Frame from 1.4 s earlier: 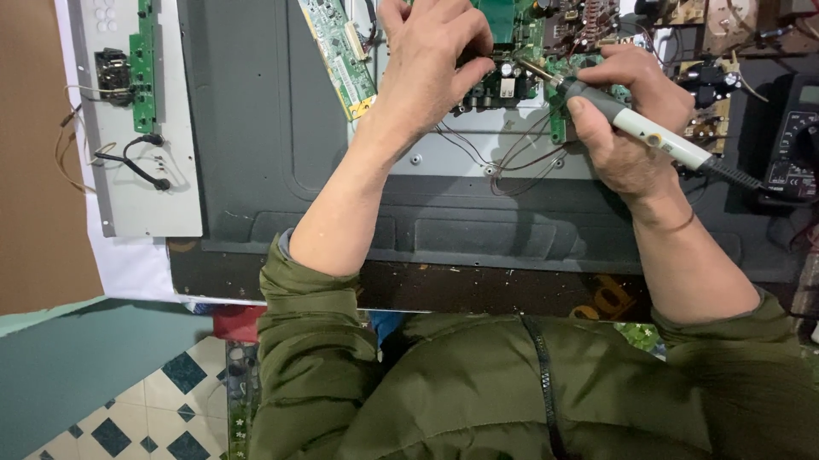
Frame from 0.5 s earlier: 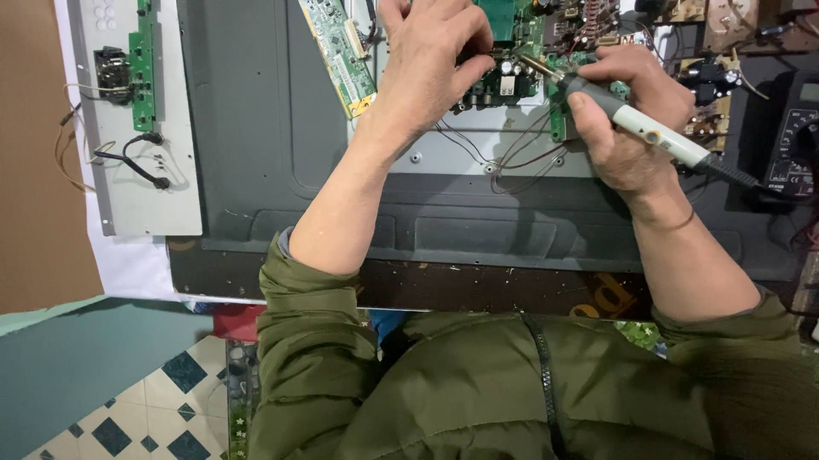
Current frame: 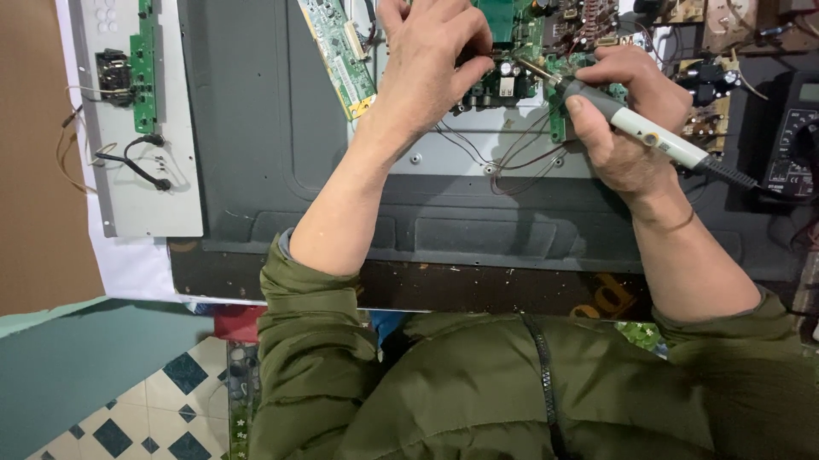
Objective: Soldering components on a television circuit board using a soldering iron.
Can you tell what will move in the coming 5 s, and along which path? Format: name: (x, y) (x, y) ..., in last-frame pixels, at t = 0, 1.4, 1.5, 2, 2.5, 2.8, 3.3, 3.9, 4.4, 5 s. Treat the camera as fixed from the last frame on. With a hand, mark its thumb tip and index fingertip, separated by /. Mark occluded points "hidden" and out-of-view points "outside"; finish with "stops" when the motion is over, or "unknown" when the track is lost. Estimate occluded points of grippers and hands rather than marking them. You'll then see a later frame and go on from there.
left hand: (489, 52)/(472, 59) (510, 80)/(506, 67) (510, 82)/(500, 70) (502, 70)/(502, 62) (490, 56)/(491, 36) (490, 61)/(485, 53) (485, 61)/(486, 50) (487, 60)/(483, 54) (493, 51)/(480, 64) (497, 53)/(490, 59)

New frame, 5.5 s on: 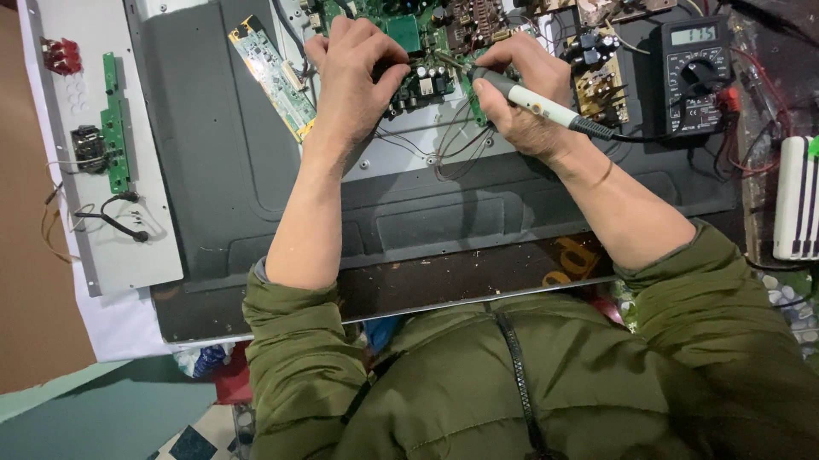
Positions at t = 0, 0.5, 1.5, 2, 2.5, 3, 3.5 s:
white and grey soldering iron: (522, 96) (524, 95) (524, 93) (527, 93) (530, 96) (541, 85) (530, 91)

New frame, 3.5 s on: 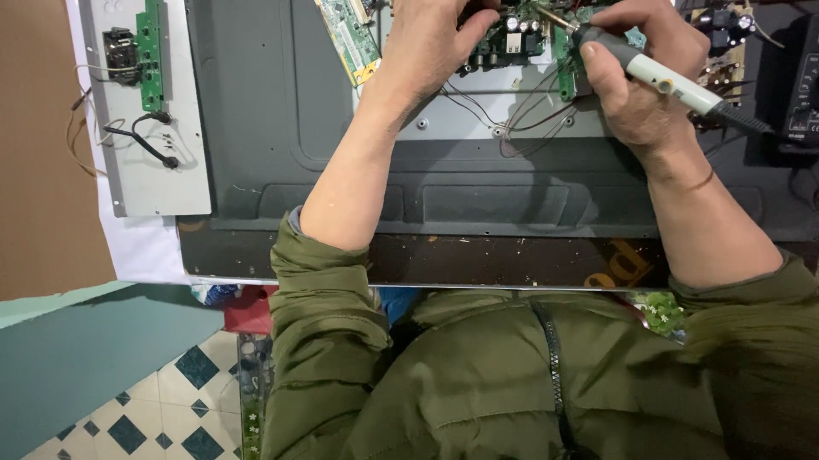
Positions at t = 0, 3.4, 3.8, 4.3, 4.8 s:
white and grey soldering iron: (644, 69) (559, 129) (559, 124) (565, 119) (582, 77)
left hand: (491, 17)/(486, 10) (447, 28)/(444, 35) (438, 46)/(444, 50) (440, 44)/(440, 45) (435, 53)/(438, 57)
right hand: (592, 43)/(601, 24) (524, 90)/(529, 80) (520, 89)/(529, 77) (522, 81)/(531, 70) (522, 52)/(533, 40)

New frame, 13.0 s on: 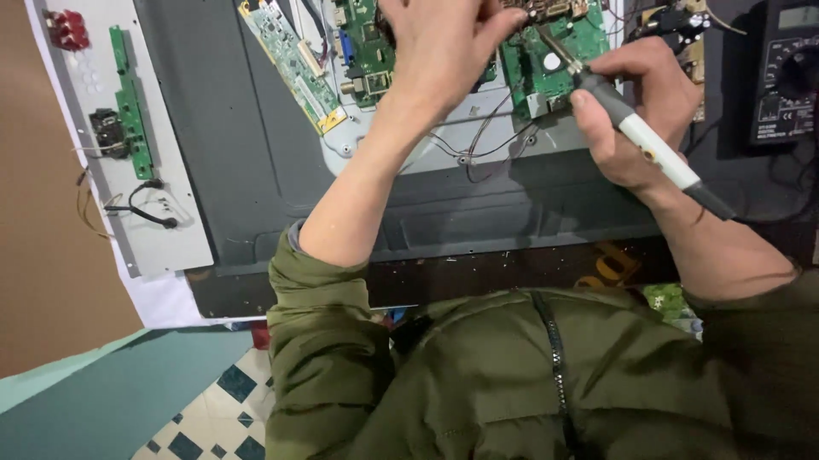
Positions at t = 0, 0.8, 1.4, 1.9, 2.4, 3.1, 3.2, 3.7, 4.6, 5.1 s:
white and grey soldering iron: (633, 126) (628, 136) (628, 137) (628, 138) (619, 140) (609, 147) (627, 139) (616, 144) stops
right hand: (581, 92)/(598, 71) (577, 101)/(585, 83) (576, 100)/(586, 82) (578, 99)/(587, 84) (572, 104)/(584, 88) (563, 99)/(578, 90) (575, 99)/(587, 85) (569, 106)/(579, 91) stops

